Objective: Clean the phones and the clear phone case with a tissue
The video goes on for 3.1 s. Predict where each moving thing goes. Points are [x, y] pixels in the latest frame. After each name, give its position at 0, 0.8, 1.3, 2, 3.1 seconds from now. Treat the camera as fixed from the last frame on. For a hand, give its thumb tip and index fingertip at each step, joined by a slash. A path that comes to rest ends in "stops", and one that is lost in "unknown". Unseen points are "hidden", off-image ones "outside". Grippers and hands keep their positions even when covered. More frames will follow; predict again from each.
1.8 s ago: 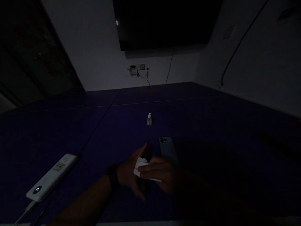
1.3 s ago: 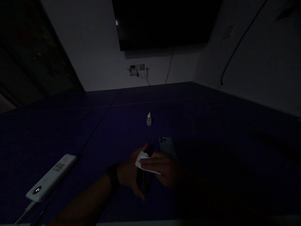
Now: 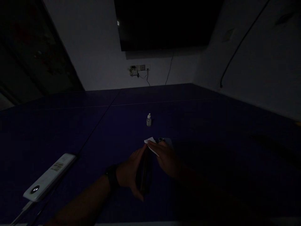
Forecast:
white tissue: [151, 144] [143, 163] [141, 172] [162, 158] [145, 160]
right hand: [159, 152]/[146, 143] [154, 173]/[139, 170] [154, 180]/[137, 182] [151, 143]/[149, 145] [155, 171]/[142, 169]

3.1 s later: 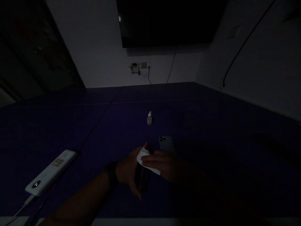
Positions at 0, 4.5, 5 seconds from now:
white tissue: [145, 158] [143, 159] [145, 147]
clear phone case: [142, 173] hidden [146, 163]
right hand: [154, 169]/[142, 167] [152, 176]/[139, 168] [154, 159]/[141, 152]

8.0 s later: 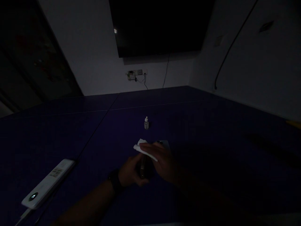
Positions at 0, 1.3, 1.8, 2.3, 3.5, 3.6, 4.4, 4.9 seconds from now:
white tissue: [142, 148] [154, 140] [151, 140] [148, 139] [141, 149] [142, 150] stops
right hand: [151, 156]/[138, 149] [155, 148]/[148, 139] unknown

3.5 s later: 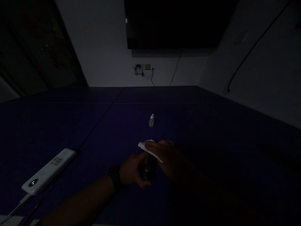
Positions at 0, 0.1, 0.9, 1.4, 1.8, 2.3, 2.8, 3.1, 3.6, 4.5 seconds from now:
white tissue: [147, 148] [148, 149] [148, 153] [150, 151] [155, 147] [151, 156] [153, 162] [152, 162] [131, 164] [132, 163]
clear phone case: [147, 166] [147, 167] [148, 169] [148, 169] [145, 163] [140, 163] [140, 163] [139, 162] [133, 163] [133, 162]
left hand: [152, 189]/[152, 163] [152, 188]/[152, 163] [152, 188]/[151, 165] [154, 192]/[152, 159] [146, 180]/[142, 153] [136, 179]/[137, 155] [134, 181]/[137, 153] [130, 179]/[134, 155] [129, 178]/[133, 149] [127, 178]/[129, 151]
right hand: [156, 158]/[141, 150] [156, 160]/[140, 151] [156, 161]/[142, 152] [162, 162]/[147, 152] [163, 153]/[151, 146] [159, 165]/[147, 160] [162, 172]/[149, 166] [165, 171]/[151, 169] [138, 172]/[127, 172] [140, 171]/[129, 170]

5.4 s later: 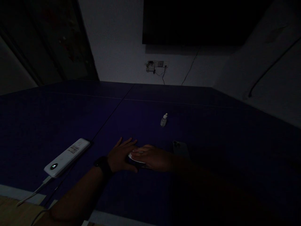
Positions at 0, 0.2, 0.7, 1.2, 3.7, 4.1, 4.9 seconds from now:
white tissue: [135, 158] [145, 152] [143, 151] [172, 143] [208, 138] stops
clear phone case: [144, 160] [144, 160] [144, 160] [148, 157] [137, 142] stops
blue smartphone: [182, 152] [182, 152] [182, 152] [182, 152] [186, 150] [182, 150] [188, 153]
left hand: [137, 173]/[140, 149] [137, 175]/[140, 150] [137, 174]/[140, 148] [136, 170]/[137, 149] [170, 136]/[181, 143] [169, 135]/[183, 145] [185, 143]/[177, 140]
right hand: [140, 167]/[129, 158] [155, 163]/[143, 159] [151, 159]/[138, 153] [181, 150]/[169, 143] [212, 141]/[205, 135] [213, 141]/[206, 135] [212, 142]/[203, 135]

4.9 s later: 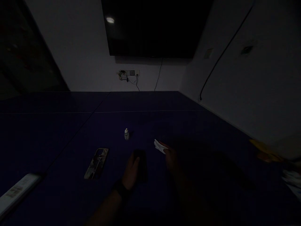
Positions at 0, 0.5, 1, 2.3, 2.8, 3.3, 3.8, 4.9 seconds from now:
white tissue: [160, 146] [159, 147] [159, 147] [140, 157] [143, 154] [140, 155] [144, 155] [141, 160]
left hand: [139, 156]/[137, 153] [140, 173]/[131, 155] [137, 200]/[132, 156] [138, 190]/[133, 153] [137, 191]/[133, 152] [137, 191]/[134, 154] [137, 191]/[134, 154] [138, 189]/[134, 155]
right hand: [163, 150]/[158, 144] [162, 150]/[158, 143] [162, 149]/[158, 144] [149, 167]/[138, 159] [150, 166]/[139, 157] [150, 166]/[139, 157] [149, 165]/[138, 158] [141, 168]/[140, 165]

